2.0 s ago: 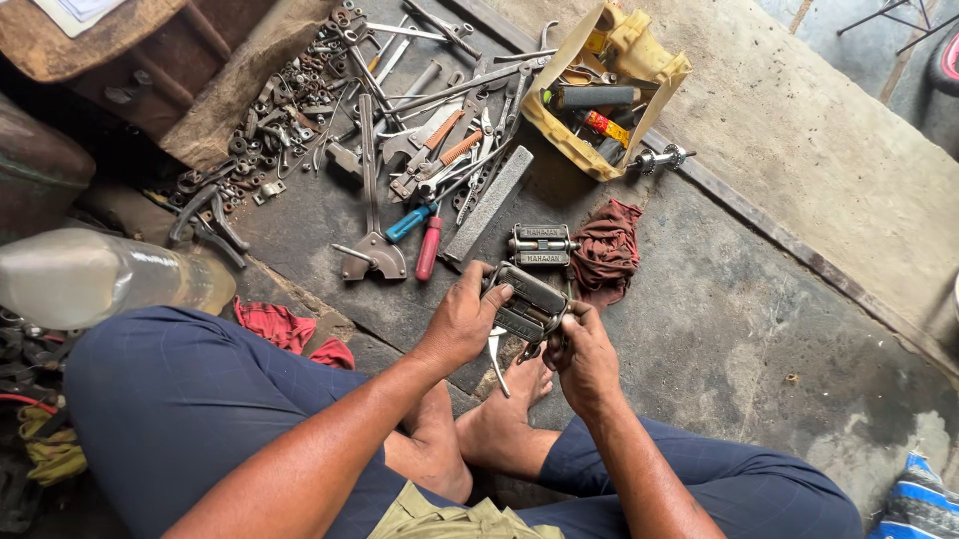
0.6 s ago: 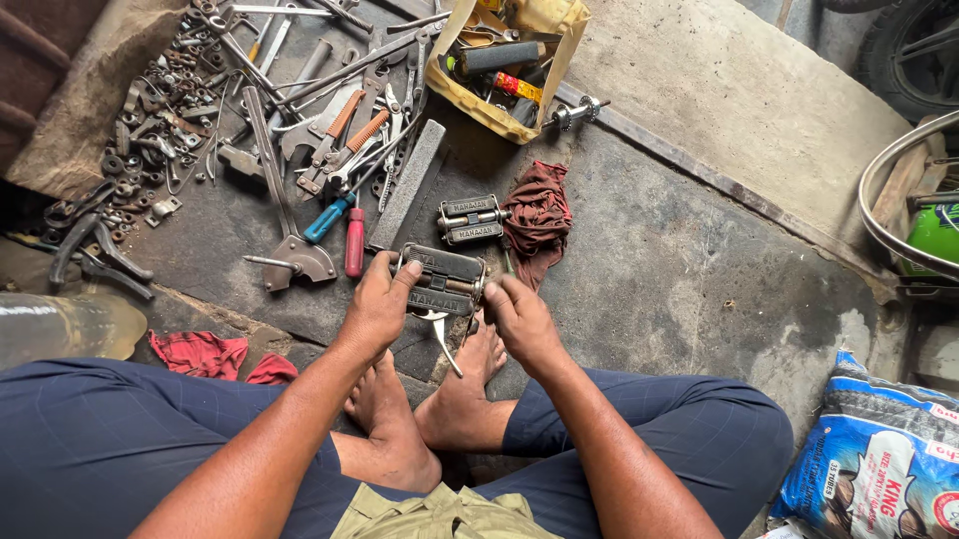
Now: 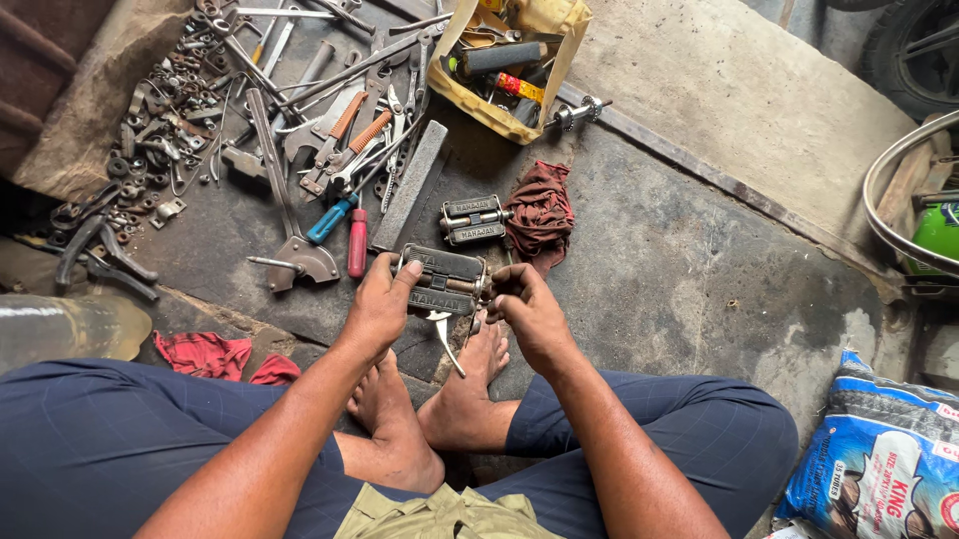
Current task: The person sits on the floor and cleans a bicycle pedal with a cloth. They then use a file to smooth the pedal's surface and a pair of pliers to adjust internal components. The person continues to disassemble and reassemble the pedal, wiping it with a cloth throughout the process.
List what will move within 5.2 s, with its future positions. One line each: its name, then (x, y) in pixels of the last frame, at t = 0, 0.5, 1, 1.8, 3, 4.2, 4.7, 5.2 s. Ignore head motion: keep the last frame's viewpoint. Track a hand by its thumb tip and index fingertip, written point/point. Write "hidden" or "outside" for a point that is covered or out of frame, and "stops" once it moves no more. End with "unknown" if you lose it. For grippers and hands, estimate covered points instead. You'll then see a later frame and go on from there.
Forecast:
metal bicycle pedal: (442, 281) (443, 280) (438, 277) (434, 275) (444, 282) (414, 264) (478, 268) (517, 265)
small metal nuts: hidden hidden (508, 294) (508, 294) hidden hidden (468, 229) (468, 229)
left hand: (416, 260)/(409, 263) (416, 262)/(407, 264) (411, 259)/(401, 261) (406, 258)/(403, 262) (417, 264)/(407, 267) (389, 254)/(385, 251) (419, 266)/(417, 280) (415, 260)/(412, 279)
right hand: (496, 295)/(495, 279) (503, 292)/(501, 279) (522, 280)/(511, 263) (521, 290)/(506, 258) (486, 297)/(486, 293) (468, 229)/(467, 216) (496, 256)/(491, 244) (535, 261)/(532, 247)

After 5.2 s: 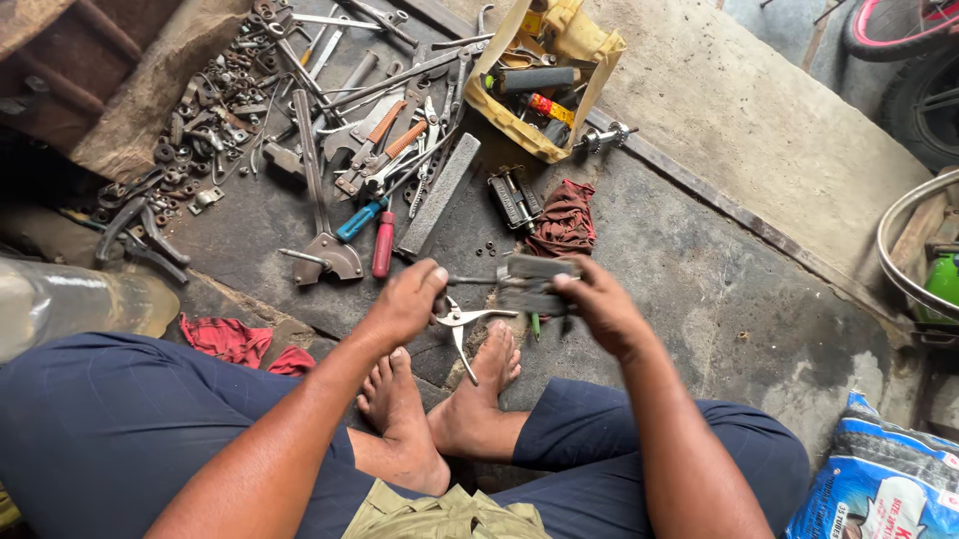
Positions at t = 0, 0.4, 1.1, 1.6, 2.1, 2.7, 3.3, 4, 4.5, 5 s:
metal bicycle pedal: (539, 284) (578, 279) (502, 329) (458, 300) (482, 296) (479, 316) (476, 292) (472, 307) (493, 312) (465, 314)
dark red cloth rag: (562, 220) (562, 220) (562, 220) (565, 240) (657, 293) (491, 290) (550, 254) (508, 262) (522, 278) (495, 312)
thin metal pedal spindle: (470, 280) (451, 275) (486, 264) stops
left hand: (442, 273)/(437, 291) (421, 275)/(409, 281) (508, 342)/(503, 312) (473, 304)/(462, 275) (491, 317)/(491, 287) (502, 325)/(503, 313) (488, 305)/(493, 281) (478, 323)/(493, 302) (480, 326)/(492, 305) (470, 316)/(473, 293)
right hand: (558, 282)/(555, 268) (608, 258)/(580, 260) (508, 305)/(499, 301) (588, 248)/(589, 242) (683, 282)/(670, 273) (499, 305)/(504, 296) (508, 303)/(518, 276) (499, 309)/(499, 277) (542, 271)/(540, 260) (501, 306)/(496, 281)

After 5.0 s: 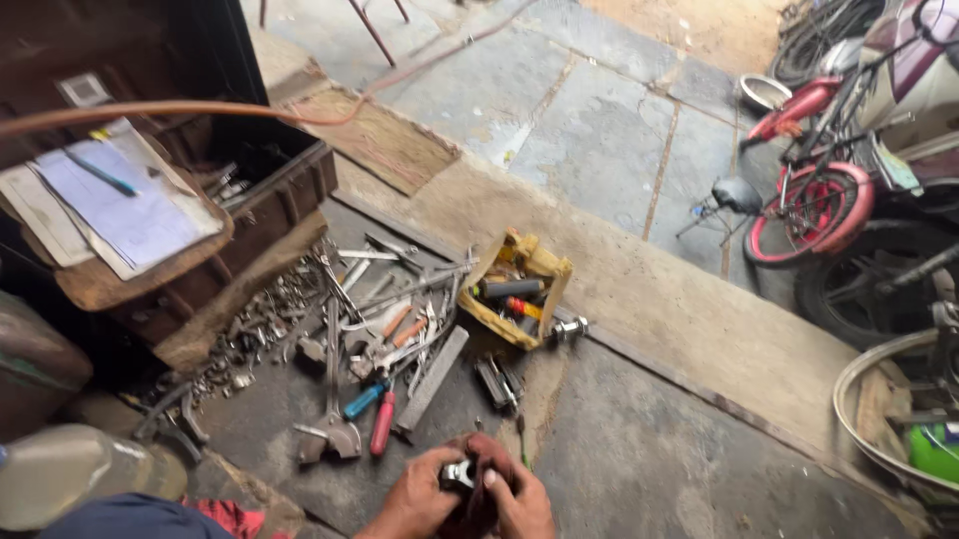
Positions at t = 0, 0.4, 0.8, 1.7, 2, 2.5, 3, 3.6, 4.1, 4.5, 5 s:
metal bicycle pedal: (457, 476) (464, 452) (456, 460) (468, 474) (465, 468) (451, 467) (461, 482) (449, 465) (463, 482) (450, 464) (448, 509)
dark red cloth rag: (484, 472) (525, 441) (501, 438) (504, 441) (533, 424) (490, 437) (485, 429) (487, 442) (490, 477) (484, 460) (484, 462)
left hand: (462, 477)/(464, 455) (468, 471)/(471, 448) (465, 477)/(472, 455) (472, 496)/(477, 477) (472, 491)/(479, 469) (469, 495)/(474, 470) (465, 496)/(469, 478) (461, 484)/(466, 443) (479, 462)/(479, 452) (447, 410)/(437, 436) (460, 444)/(466, 476)
right hand: (491, 469)/(485, 445) (534, 429)/(528, 415) (489, 462)/(485, 443) (493, 453)/(481, 434) (514, 457)/(505, 438) (481, 477)/(476, 447) (476, 458)/(474, 435) (478, 468)/(473, 441) (481, 453)/(474, 434) (474, 471)/(463, 438) (467, 477)/(466, 440)

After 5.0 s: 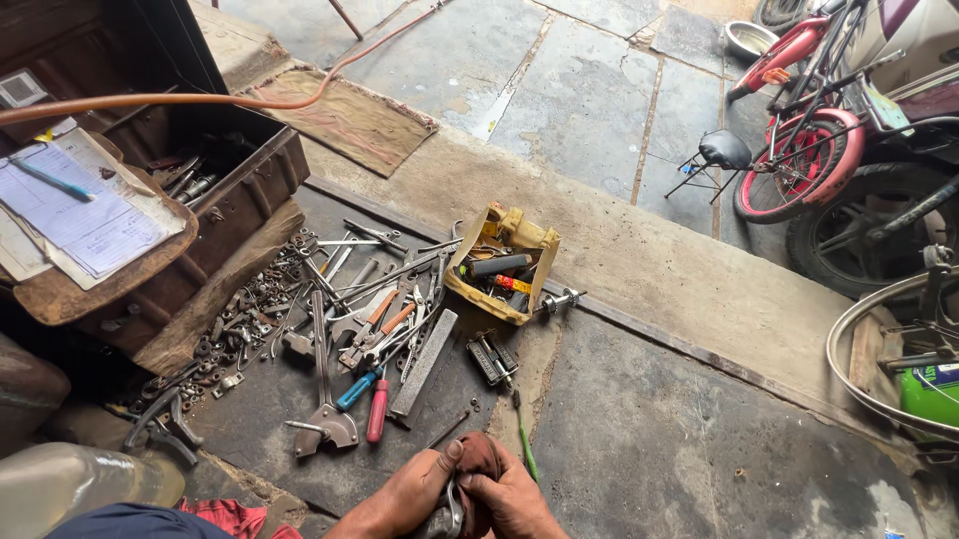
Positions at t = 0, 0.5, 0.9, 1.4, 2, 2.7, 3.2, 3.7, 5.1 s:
metal bicycle pedal: (447, 512) (441, 512) (442, 527) (458, 519) (440, 477) (441, 497) (436, 522) (418, 538) (469, 480)
dark red cloth rag: (477, 467) (476, 455) (473, 469) (476, 474) (488, 438) (479, 441) (473, 447) (472, 447) (493, 459)
left hand: (455, 445)/(464, 476) (452, 436)/(480, 462) (458, 449)/(466, 478) (472, 459)/(453, 476) (431, 408)/(436, 438) (449, 418)/(457, 446) (457, 440)/(467, 462) (460, 455)/(468, 487) (470, 500)/(470, 456)
right hand: (464, 479)/(463, 440) (474, 475)/(471, 440) (471, 499)/(467, 476) (461, 472)/(450, 454) (484, 457)/(471, 438) (472, 471)/(465, 436) (476, 485)/(461, 465) (473, 485)/(467, 462) (487, 476)/(477, 461)

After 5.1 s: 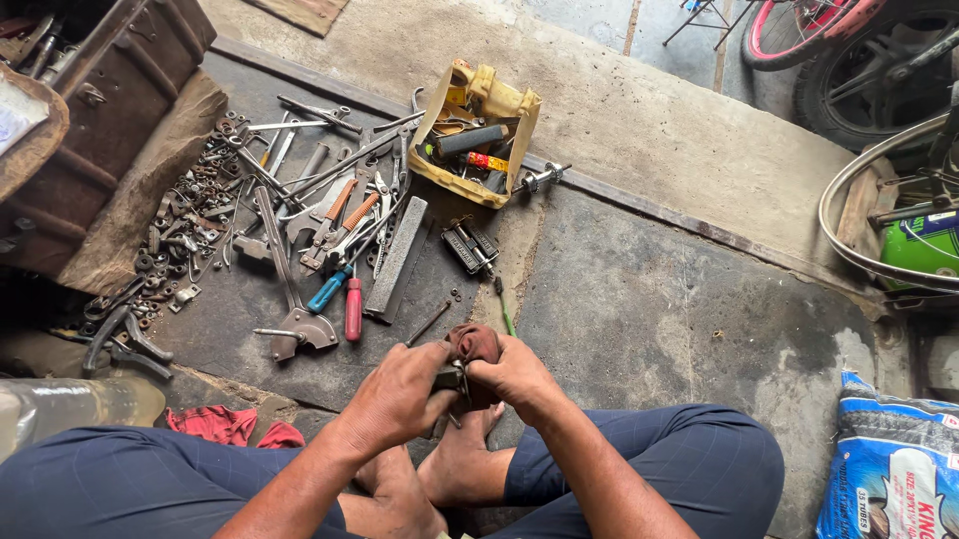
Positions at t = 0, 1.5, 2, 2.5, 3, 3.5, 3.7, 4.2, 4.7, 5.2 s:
metal bicycle pedal: (450, 377) (432, 329) (443, 357) (446, 377) (436, 346) (443, 370) (457, 385) (452, 377) (435, 366) (434, 368)
dark red cloth rag: (475, 352) (500, 345) (483, 349) (468, 366) (531, 340) (517, 336) (512, 345) (511, 340) (484, 386) (510, 351)
left hand: (451, 395)/(449, 354) (421, 345)/(416, 318) (441, 377)/(446, 348) (438, 386)/(452, 356) (425, 362)/(428, 333) (440, 383)/(446, 353) (459, 407)/(463, 379) (448, 391)/(456, 353) (433, 375)/(437, 343) (439, 382)/(433, 354)
right hand: (469, 369)/(458, 354) (512, 316)/(509, 302) (503, 398)/(478, 363) (475, 400)/(472, 380) (563, 308)/(543, 312) (548, 319)/(544, 313) (536, 320)/(521, 315) (571, 306)/(560, 304) (492, 350)/(478, 370) (488, 375)/(483, 360)

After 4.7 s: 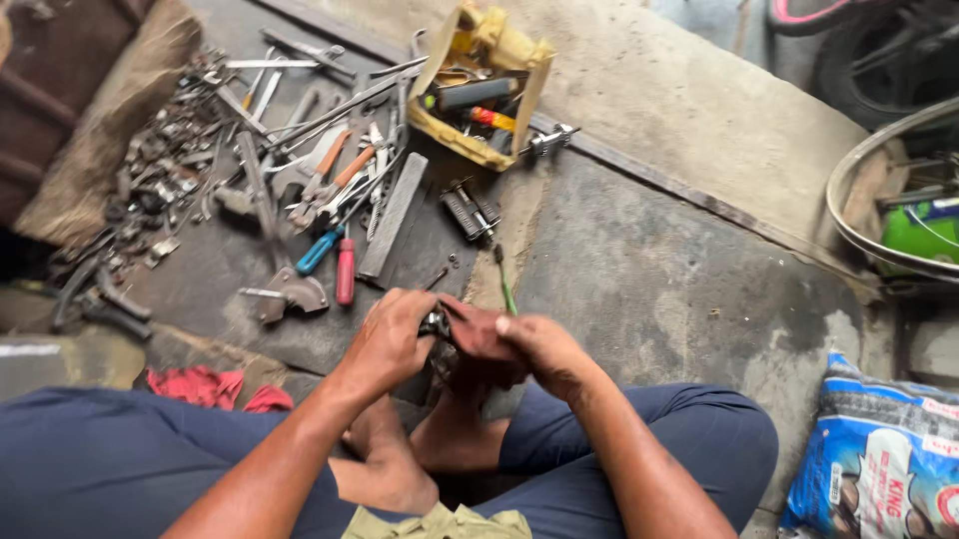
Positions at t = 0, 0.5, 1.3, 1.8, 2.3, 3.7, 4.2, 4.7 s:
metal bicycle pedal: (433, 322) (432, 323) (428, 314) (437, 326) (436, 340) (395, 413) (389, 464) (444, 372)
dark red cloth rag: (482, 344) (511, 311) (480, 345) (502, 292) (478, 342) (461, 389) (447, 442) (455, 342)
left hand: (430, 331)/(436, 298) (436, 338)/(431, 310) (447, 329)/(463, 306) (444, 347)/(446, 315) (449, 356)/(464, 340) (413, 416)/(433, 382) (414, 482)/(468, 424) (441, 376)/(446, 358)
right hand: (494, 309)/(477, 328) (488, 334)/(483, 318) (487, 330)/(469, 315) (488, 386)/(469, 357) (487, 372)/(473, 363) (483, 407)/(464, 375) (487, 458)/(460, 446) (466, 381)/(462, 362)

